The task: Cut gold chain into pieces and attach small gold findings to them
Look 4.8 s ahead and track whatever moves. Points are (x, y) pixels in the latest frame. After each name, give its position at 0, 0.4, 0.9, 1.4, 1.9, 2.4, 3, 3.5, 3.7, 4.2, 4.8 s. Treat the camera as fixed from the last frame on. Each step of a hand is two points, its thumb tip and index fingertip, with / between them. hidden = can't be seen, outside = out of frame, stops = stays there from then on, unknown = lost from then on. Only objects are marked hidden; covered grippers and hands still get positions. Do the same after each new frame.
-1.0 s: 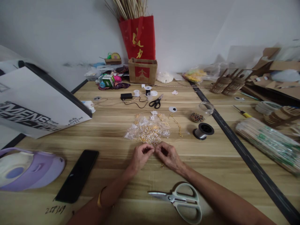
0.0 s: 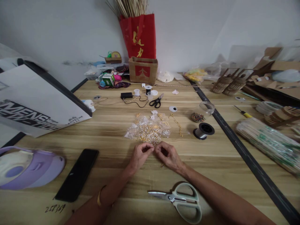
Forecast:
right hand: (156, 150)/(157, 153) (156, 151)/(157, 153) (156, 151)/(157, 153) (156, 150)/(158, 153) (156, 151)/(158, 153) (156, 150)/(157, 152) (156, 149)/(156, 150) (159, 146)/(156, 150) (160, 145)/(156, 148) (155, 151)/(155, 149) (154, 154)/(154, 150)

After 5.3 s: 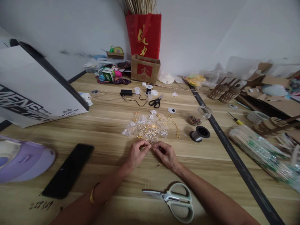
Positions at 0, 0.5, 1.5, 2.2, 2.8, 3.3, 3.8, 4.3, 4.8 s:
thin gold beaded chain: (158, 164) (158, 165) (160, 163) (161, 163) (163, 162) stops
left hand: (150, 145)/(150, 148) (148, 143)/(149, 146) (138, 151)/(140, 155) (143, 146)/(144, 149) (149, 146)/(149, 148) (147, 141)/(148, 145) (150, 142)/(150, 145) stops
right hand: (154, 149)/(153, 151) (155, 147)/(155, 150) (156, 146)/(156, 148) (157, 145)/(156, 146) (159, 142)/(159, 144) stops

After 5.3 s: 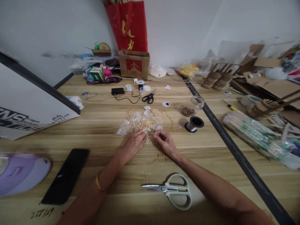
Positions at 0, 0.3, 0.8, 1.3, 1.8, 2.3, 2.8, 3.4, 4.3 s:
left hand: (145, 138)/(145, 140) (148, 143)/(149, 145) (158, 159)/(157, 160) (157, 155)/(158, 155) (159, 152)/(161, 154) (156, 148)/(159, 149) (154, 149)/(155, 148) (162, 158)/(161, 162) (154, 156)/(157, 159)
right hand: (154, 136)/(155, 138) (154, 136)/(155, 138) (156, 136)/(156, 138) (159, 133)/(159, 135) (161, 131)/(161, 134) stops

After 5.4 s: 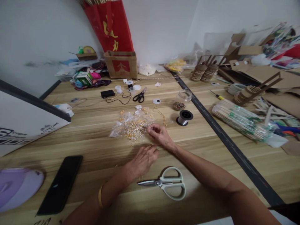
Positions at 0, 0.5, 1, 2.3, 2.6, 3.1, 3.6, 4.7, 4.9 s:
thin gold beaded chain: (156, 147) (154, 151) (144, 151) (157, 152) (156, 151) (154, 152) (149, 155) (151, 152) (153, 152)
left hand: (154, 157)/(156, 158) (153, 152)/(154, 154) (141, 146)/(143, 148) (162, 146)/(163, 148) (160, 144)/(162, 146) (148, 150)/(147, 152) (144, 147)/(145, 148) (139, 146)/(139, 147) (140, 147)/(140, 148)
right hand: (148, 130)/(149, 132) (149, 130)/(150, 131) (148, 130)/(150, 133) (147, 131)/(148, 133) (147, 132)/(148, 133) (146, 134)/(147, 136) (138, 143)/(139, 144) (159, 150)/(159, 149) (158, 149)/(159, 149)

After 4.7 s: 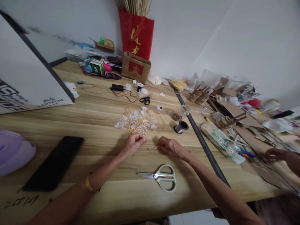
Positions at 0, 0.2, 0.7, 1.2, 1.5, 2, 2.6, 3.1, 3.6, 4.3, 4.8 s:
thin gold beaded chain: (154, 148) (157, 147) (156, 145) (154, 142) (155, 142) (155, 142) (157, 145) (160, 147) (160, 147) (160, 147) (162, 144)
left hand: (147, 139)/(146, 141) (147, 141)/(145, 142) (144, 139)/(142, 139) (145, 146)/(142, 147) (144, 149)/(141, 151) (143, 150)/(139, 151) (142, 149)/(139, 150) (141, 146)/(137, 148) (138, 140)/(135, 142) (141, 144)/(138, 145) (141, 144)/(138, 146)
right hand: (161, 147)/(160, 147) (161, 146)/(161, 146) (161, 142)/(161, 142) (163, 134)/(162, 136) (164, 132)/(163, 133) (166, 134)/(163, 135) (164, 147)/(161, 148) (166, 146)/(165, 147) (165, 142)/(164, 142) (173, 152)/(173, 152) (183, 147)/(183, 147)

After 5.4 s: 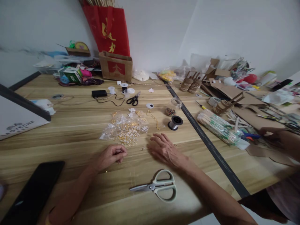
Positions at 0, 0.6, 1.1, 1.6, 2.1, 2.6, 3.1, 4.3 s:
right hand: (153, 152)/(149, 148) (152, 157)/(146, 151) (155, 145)/(156, 148) (152, 147)/(152, 149) (153, 147)/(151, 148) (152, 150)/(152, 151) (154, 152)/(152, 155) (155, 151)/(156, 153)

